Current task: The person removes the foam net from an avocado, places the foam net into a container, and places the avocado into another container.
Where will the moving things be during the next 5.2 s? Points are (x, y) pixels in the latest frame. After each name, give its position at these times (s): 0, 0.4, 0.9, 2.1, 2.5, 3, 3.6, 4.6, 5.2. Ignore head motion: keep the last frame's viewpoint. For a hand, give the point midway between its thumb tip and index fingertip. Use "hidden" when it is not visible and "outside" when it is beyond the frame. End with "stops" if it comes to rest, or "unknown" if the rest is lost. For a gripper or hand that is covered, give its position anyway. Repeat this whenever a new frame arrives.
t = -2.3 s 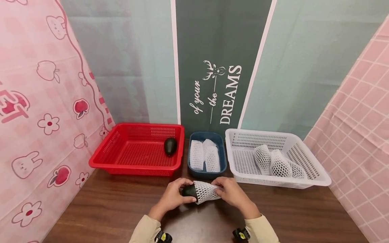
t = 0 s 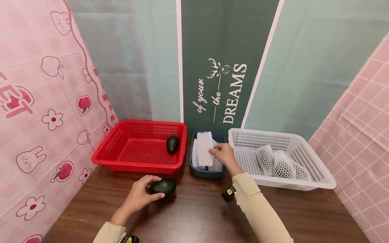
dark green avocado: (163, 187) (160, 187) (159, 184) (159, 157) (165, 160) stops
left hand: (165, 190) (162, 190) (160, 188) (158, 160) (158, 164) (167, 180) (181, 180) (198, 181) (205, 181)
right hand: (216, 150) (215, 151) (210, 156) (194, 162) (196, 164) (210, 166) (228, 166) (249, 167) (260, 167)

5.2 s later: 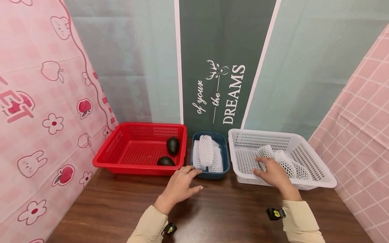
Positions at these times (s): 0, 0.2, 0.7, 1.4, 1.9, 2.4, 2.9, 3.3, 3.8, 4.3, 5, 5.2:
dark green avocado: (286, 167) (286, 167) (286, 167) (282, 168) (280, 164) (279, 164) (281, 154) (280, 154) (278, 154) (271, 154) (258, 155) (253, 156)
white foam net sleeve: (285, 164) (285, 164) (285, 164) (282, 165) (279, 161) (279, 161) (281, 151) (280, 151) (277, 151) (269, 152) (256, 153) (252, 154)
left hand: (205, 182) (208, 183) (214, 183) (223, 188) (221, 195) (221, 195) (220, 180) (220, 181) (218, 182) (210, 182) (197, 185) (194, 186)
right hand: (260, 167) (265, 165) (277, 162) (290, 160) (286, 168) (287, 167) (290, 158) (287, 156) (285, 156) (278, 159) (265, 157) (260, 158)

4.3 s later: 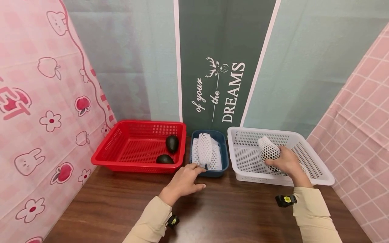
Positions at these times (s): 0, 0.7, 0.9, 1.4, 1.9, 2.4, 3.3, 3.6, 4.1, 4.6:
dark green avocado: (271, 153) (259, 153) (254, 154) (245, 157) (237, 159) (232, 161) (213, 174) (209, 177) (204, 183) (205, 183)
white foam net sleeve: (269, 150) (257, 151) (252, 152) (243, 156) (235, 157) (230, 159) (212, 173) (208, 177) (203, 183) (204, 183)
left hand: (209, 180) (196, 183) (193, 184) (187, 187) (181, 186) (176, 186) (170, 188) (169, 190) (164, 191) (164, 192)
right hand: (277, 157) (264, 156) (259, 156) (251, 159) (245, 160) (237, 162) (219, 175) (215, 180) (211, 186) (212, 185)

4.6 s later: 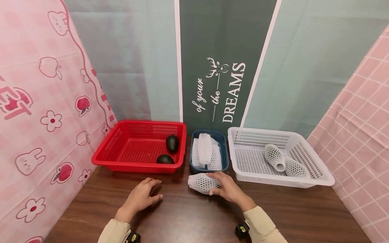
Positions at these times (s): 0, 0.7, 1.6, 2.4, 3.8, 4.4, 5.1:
dark green avocado: (205, 184) (207, 186) (205, 187) (208, 187) (204, 187) (198, 188) (197, 189)
white foam net sleeve: (204, 184) (206, 186) (206, 187) (209, 187) (208, 187) (208, 189) (208, 190)
left hand: (164, 192) (179, 190) (190, 190) (198, 189) (198, 190) (195, 190) (195, 190)
right hand: (212, 186) (219, 186) (220, 186) (223, 189) (226, 192) (227, 193) (222, 191)

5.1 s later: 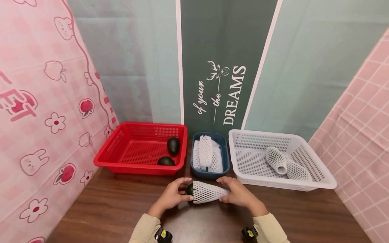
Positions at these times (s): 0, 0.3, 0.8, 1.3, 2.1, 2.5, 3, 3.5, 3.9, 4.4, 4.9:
dark green avocado: (198, 191) (198, 192) (197, 191) (194, 188) (192, 191) (193, 191) (189, 191) (184, 190) (175, 189) (167, 191) (159, 189)
white foam net sleeve: (208, 192) (207, 192) (206, 192) (207, 189) (207, 192) (206, 193) (212, 191) (214, 189) (217, 180) (219, 162) (220, 150)
left hand: (195, 191) (199, 192) (200, 192) (196, 190) (198, 193) (199, 194) (193, 193) (187, 192) (179, 192) (171, 193) (162, 191)
right hand: (222, 193) (216, 193) (214, 193) (218, 191) (215, 193) (214, 193) (221, 191) (224, 191) (226, 180) (228, 158) (231, 146)

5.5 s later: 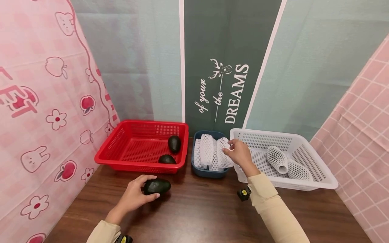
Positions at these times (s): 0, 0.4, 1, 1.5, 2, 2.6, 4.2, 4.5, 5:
dark green avocado: (157, 186) (155, 180) (157, 163) (133, 154) stops
left hand: (160, 189) (157, 181) (157, 165) (157, 153) (159, 155) (183, 156) (211, 167) (216, 170) (221, 174)
right hand: (231, 148) (224, 153) (203, 157) (196, 161) (197, 163) (215, 160) (256, 153) (263, 153) (270, 152)

